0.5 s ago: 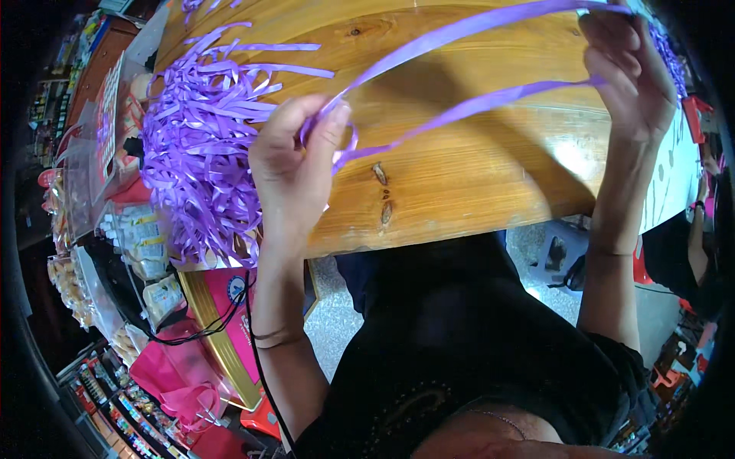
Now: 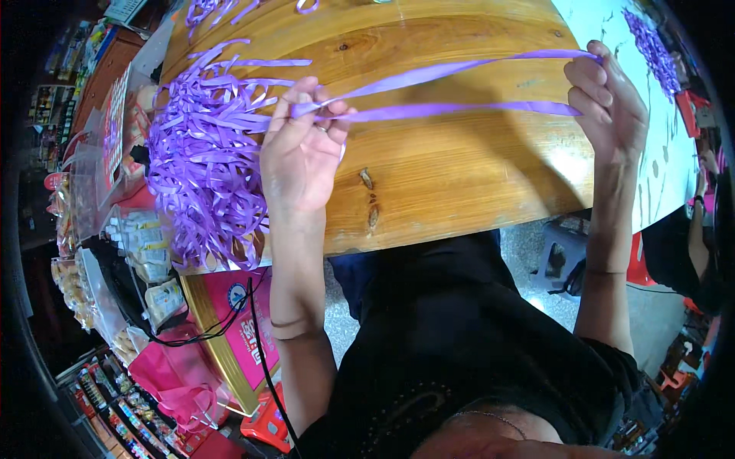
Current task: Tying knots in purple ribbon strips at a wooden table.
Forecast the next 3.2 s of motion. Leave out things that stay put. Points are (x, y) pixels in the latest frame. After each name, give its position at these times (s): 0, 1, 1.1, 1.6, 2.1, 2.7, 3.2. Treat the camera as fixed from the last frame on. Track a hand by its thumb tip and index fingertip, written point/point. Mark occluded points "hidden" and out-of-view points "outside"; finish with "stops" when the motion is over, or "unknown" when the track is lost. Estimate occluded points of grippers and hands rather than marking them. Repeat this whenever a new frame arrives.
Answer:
purple ribbon strip: (442, 70) (595, 79) (606, 93) (667, 95) (636, 79) (547, 52) (547, 52)
left hand: (294, 95)/(307, 80) (410, 117)/(443, 134) (417, 119)/(426, 105) (421, 131)/(425, 129) (454, 136)/(455, 129) (401, 194)/(373, 184) (345, 210)/(320, 204)
right hand: (610, 64)/(592, 44) (654, 86)/(643, 69) (687, 107)/(677, 85) (607, 32)/(604, 23) (544, 20)/(541, 5) (220, 107)/(224, 97) (187, 115)/(193, 100)

